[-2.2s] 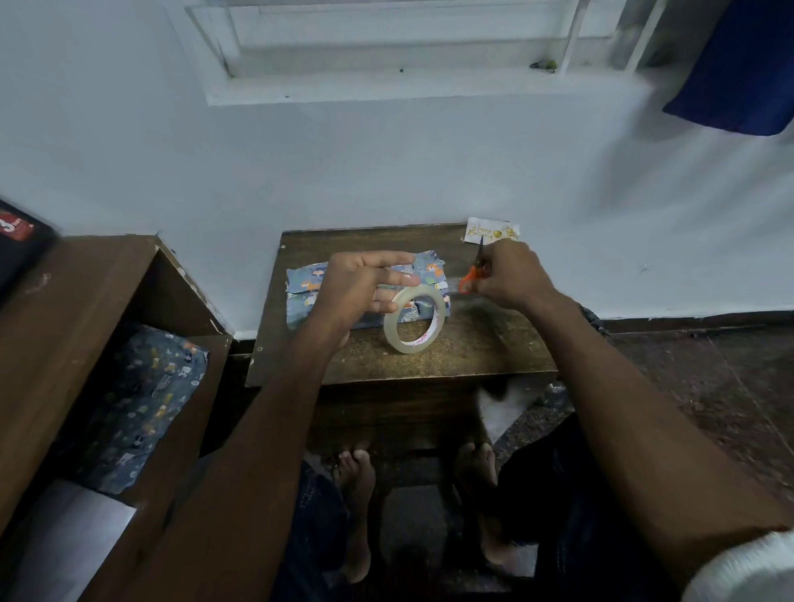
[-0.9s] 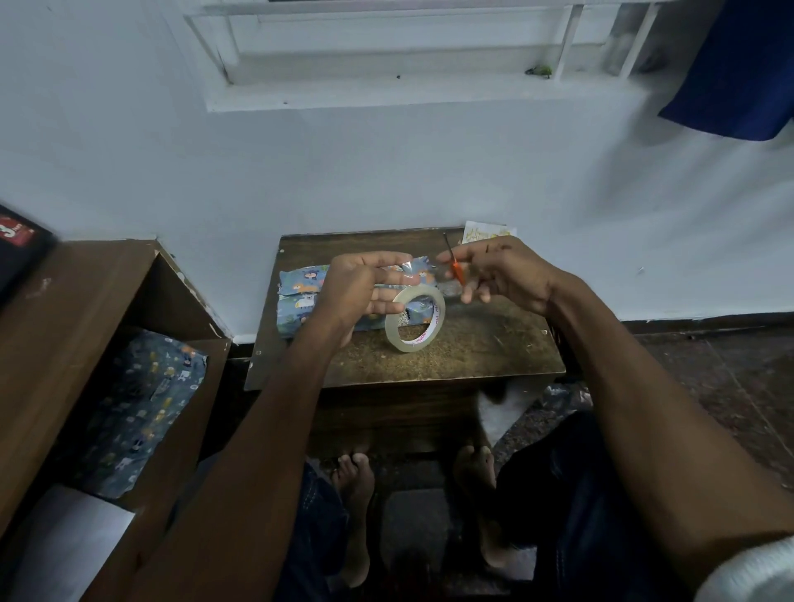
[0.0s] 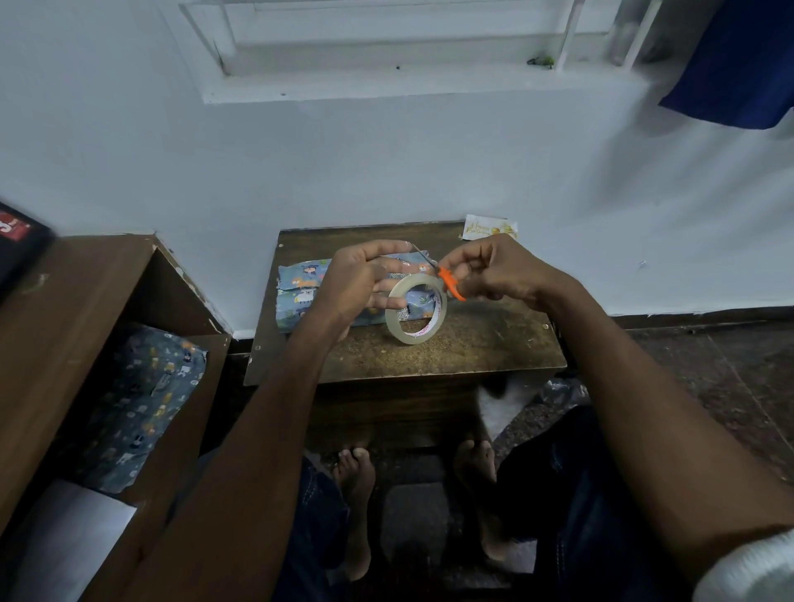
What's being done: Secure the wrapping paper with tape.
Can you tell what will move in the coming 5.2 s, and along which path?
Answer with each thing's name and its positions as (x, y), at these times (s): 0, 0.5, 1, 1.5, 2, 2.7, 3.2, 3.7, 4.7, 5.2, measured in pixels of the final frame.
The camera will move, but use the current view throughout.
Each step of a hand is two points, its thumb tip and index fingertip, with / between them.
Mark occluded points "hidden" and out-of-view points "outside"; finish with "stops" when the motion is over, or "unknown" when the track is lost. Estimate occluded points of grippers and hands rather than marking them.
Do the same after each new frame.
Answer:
roll of clear tape: (416, 309) (419, 313) (417, 313) (417, 314) (416, 313) (420, 314) (425, 305) (430, 296) (440, 268) (440, 268)
orange-handled scissors: (444, 276) (446, 280) (447, 282) (446, 280) (457, 272) (467, 300) stops
left hand: (383, 275)/(405, 255) (390, 291)/(419, 257) (391, 289)/(419, 257) (391, 288)/(419, 256) (403, 282)/(406, 238) (425, 274)/(412, 237) (426, 265)/(411, 224) (429, 264)/(390, 221) (353, 311)/(318, 230) (307, 312)/(272, 241)
right hand: (455, 296)/(441, 271) (455, 293)/(438, 272) (457, 297)/(438, 276) (457, 294)/(440, 273) (473, 292)/(456, 275) (435, 310)/(429, 287) (428, 291)/(431, 298) (434, 292)/(429, 288) (410, 257)/(410, 250) (338, 315)/(321, 279)

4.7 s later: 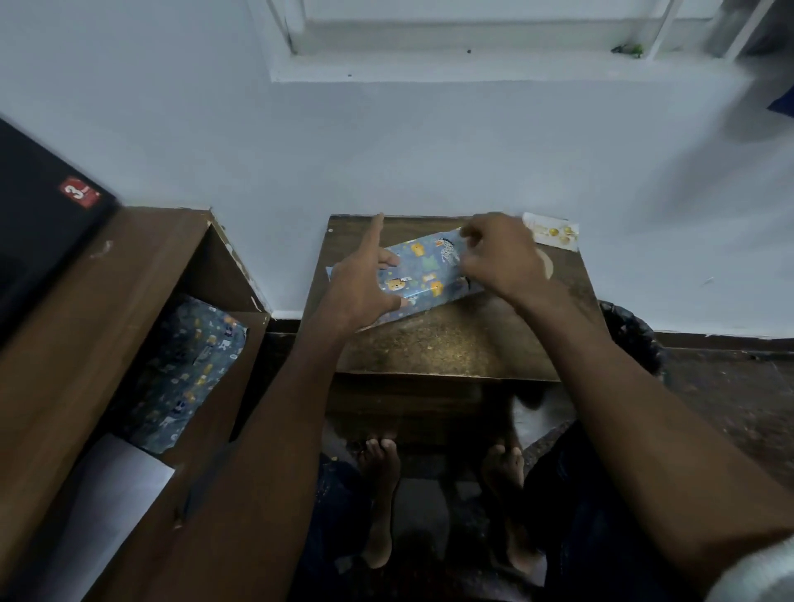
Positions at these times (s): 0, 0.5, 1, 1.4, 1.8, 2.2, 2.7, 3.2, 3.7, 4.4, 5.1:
left hand: (401, 304)/(373, 218) (356, 301)/(327, 226) (372, 294)/(376, 244) (379, 294)/(410, 272) (373, 287)/(399, 280) (379, 287)/(401, 273) (389, 290)/(403, 273) (389, 281)/(399, 273) (390, 292)/(405, 279) (377, 286)/(391, 272) (395, 273)/(413, 249)
right hand: (466, 253)/(466, 246) (386, 306)/(371, 268) (398, 302)/(403, 270) (425, 295)/(419, 288) (422, 298)/(415, 277) (419, 298)/(400, 279) (427, 294)/(412, 278) (424, 297)/(404, 282) (423, 292)/(403, 288) (426, 298)/(397, 283) (482, 268)/(453, 259)

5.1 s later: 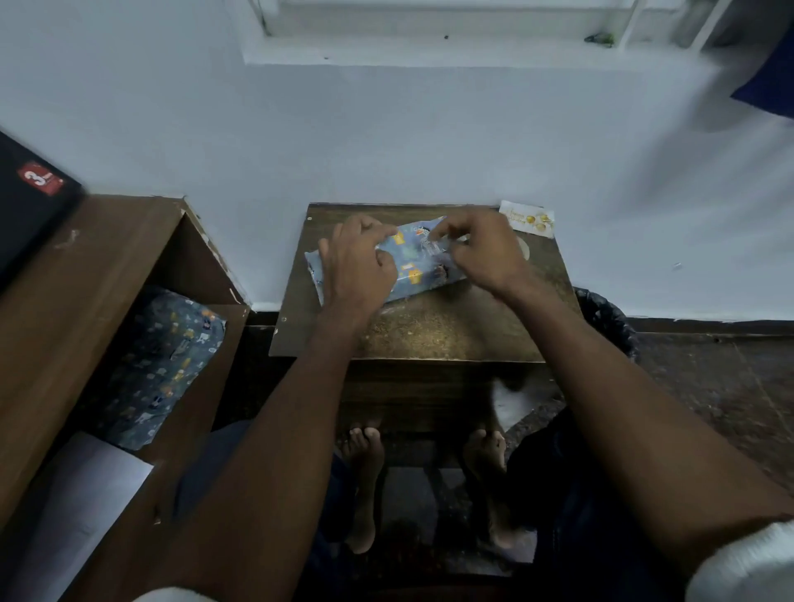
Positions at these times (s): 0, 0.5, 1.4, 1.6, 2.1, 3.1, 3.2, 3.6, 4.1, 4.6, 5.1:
roll of clear tape: (524, 248) (509, 245) (481, 253) (438, 265) (430, 295) (434, 304) (434, 306) (437, 306) (439, 306) (443, 310) (463, 303)
orange-handled scissors: (514, 280) (514, 280) (514, 280) (514, 280) (514, 280) (514, 280) (514, 280) (514, 280) (514, 280) (514, 280) (496, 268)
left hand: (374, 259)/(392, 235) (460, 233)/(478, 214) (426, 244)/(434, 238) (399, 252)/(401, 251) (397, 258)/(404, 258) (418, 263)/(407, 246) (418, 266)/(409, 248) (411, 243)/(413, 249) (405, 228)/(405, 232) (425, 270)/(415, 239) (428, 269)/(457, 245)
right hand: (460, 253)/(432, 245) (509, 276)/(505, 274) (458, 233)/(441, 243) (431, 241)/(414, 252) (414, 284)/(403, 283) (409, 298)/(395, 298) (409, 300)/(394, 302) (418, 306)/(399, 307) (416, 310)/(399, 310) (416, 306)/(401, 311) (512, 295)/(499, 291)

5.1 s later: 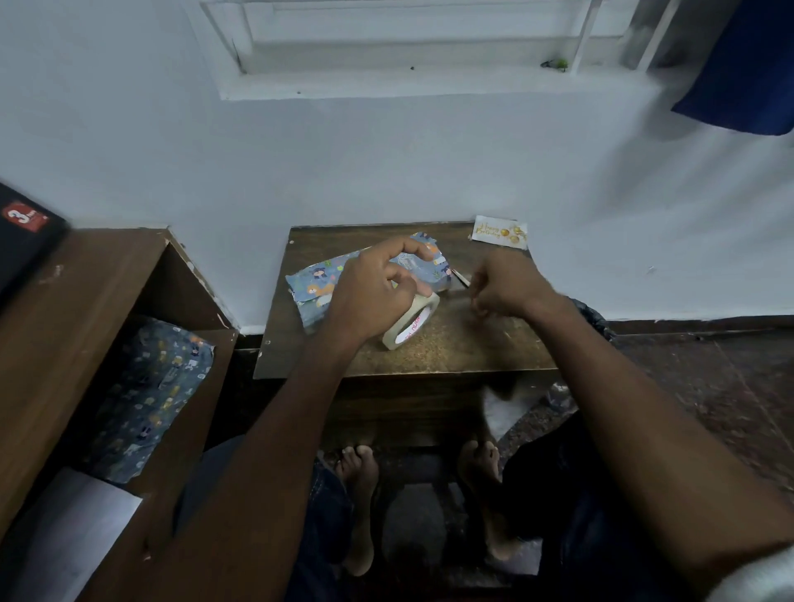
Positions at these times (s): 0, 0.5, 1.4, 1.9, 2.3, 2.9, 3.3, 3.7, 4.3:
roll of clear tape: (411, 320) (430, 324) (407, 320) (404, 316) (407, 317) (408, 317) (413, 316) (425, 323) (427, 323)
orange-handled scissors: (465, 282) (474, 286) (462, 253) (447, 286) (440, 284) (441, 276) (487, 280) (477, 301) (477, 301)
left hand: (403, 286)/(428, 262) (419, 269)/(451, 259) (370, 257)/(403, 252) (365, 256)/(395, 248) (370, 251)/(402, 246) (371, 250)/(399, 242) (412, 272)/(409, 237) (439, 284)/(433, 241) (442, 278)/(423, 225)
right hand: (487, 306)/(476, 303) (485, 290)/(487, 278) (465, 275)/(466, 261) (453, 306)/(442, 285) (446, 304)/(434, 279) (451, 291)/(437, 272) (497, 289)/(500, 281) (448, 291)/(441, 280) (436, 308)/(430, 311)

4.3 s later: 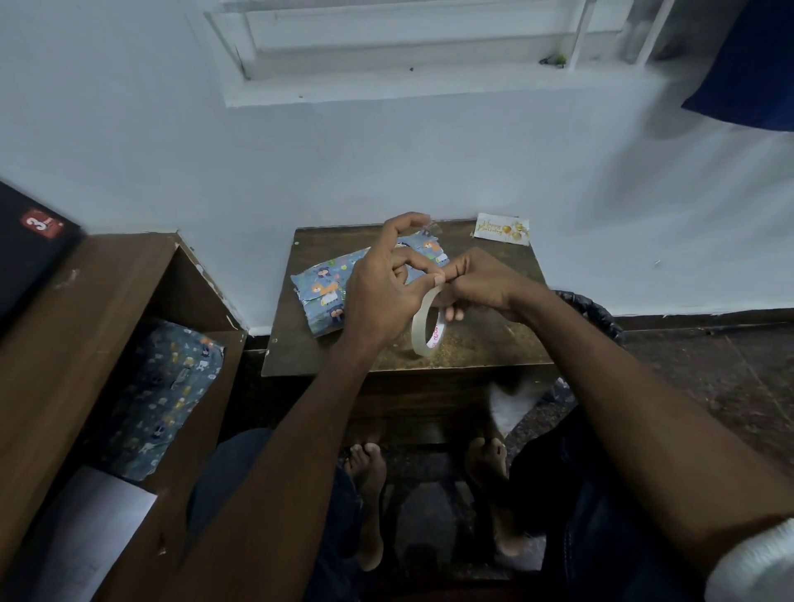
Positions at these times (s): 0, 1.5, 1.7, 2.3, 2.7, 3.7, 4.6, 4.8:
roll of clear tape: (429, 319) (467, 267) (468, 271) (479, 271) stops
box wrapped in blue patterned paper: (359, 283) (377, 278) (364, 282) (354, 278) stops
left hand: (443, 274)/(423, 222) (333, 277)/(332, 239) (303, 289)/(330, 264) (309, 295)/(302, 261) (308, 295)/(282, 248) (306, 306)/(325, 281) (321, 286)/(332, 280) (319, 285)/(329, 280)
right hand: (438, 305)/(432, 307) (477, 283)/(489, 286) (479, 280)/(489, 279) (346, 287)/(346, 272) (346, 275)/(340, 268) (355, 295)/(332, 290) (360, 301)/(351, 284) (357, 304)/(351, 287)

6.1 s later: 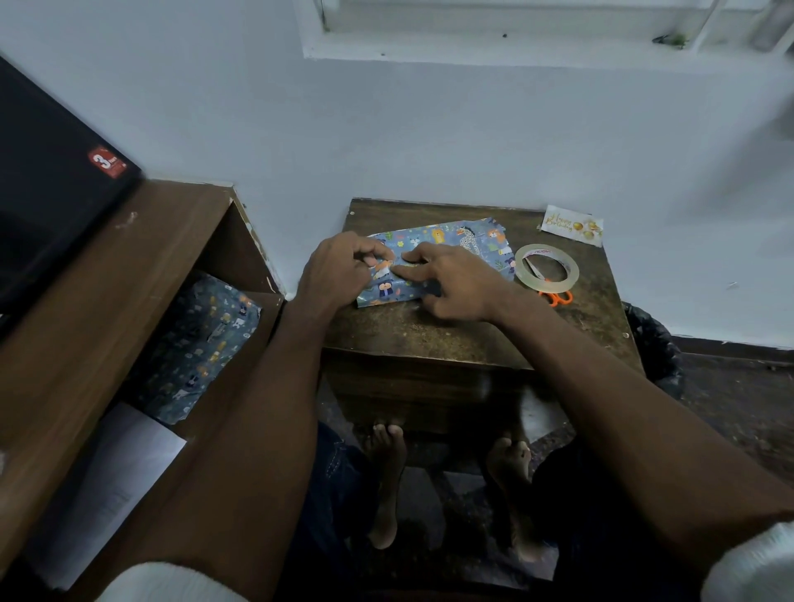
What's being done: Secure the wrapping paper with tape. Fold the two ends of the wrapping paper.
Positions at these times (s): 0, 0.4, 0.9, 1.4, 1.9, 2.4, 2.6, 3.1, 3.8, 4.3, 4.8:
box wrapped in blue patterned paper: (429, 259) (429, 260) (427, 261) (423, 262) (419, 249) (441, 231) (445, 232) stops
left hand: (355, 269)/(386, 257) (347, 256)/(364, 238) (352, 251)/(344, 229) (368, 246)/(354, 250) (389, 262)/(381, 282) (396, 239)/(409, 211) (402, 225)/(413, 202) (425, 225)/(424, 202) (413, 214)/(431, 207) (434, 227)/(449, 211) (433, 229)/(438, 215)
right hand: (428, 298)/(397, 266) (427, 287)/(394, 257) (430, 286)/(397, 267) (463, 273)/(470, 262) (432, 290)/(435, 243) (478, 246)/(474, 211) (480, 245)/(478, 209) (489, 225)/(482, 205) (476, 229)/(472, 218) (468, 227)/(469, 234) (469, 219)/(456, 220)

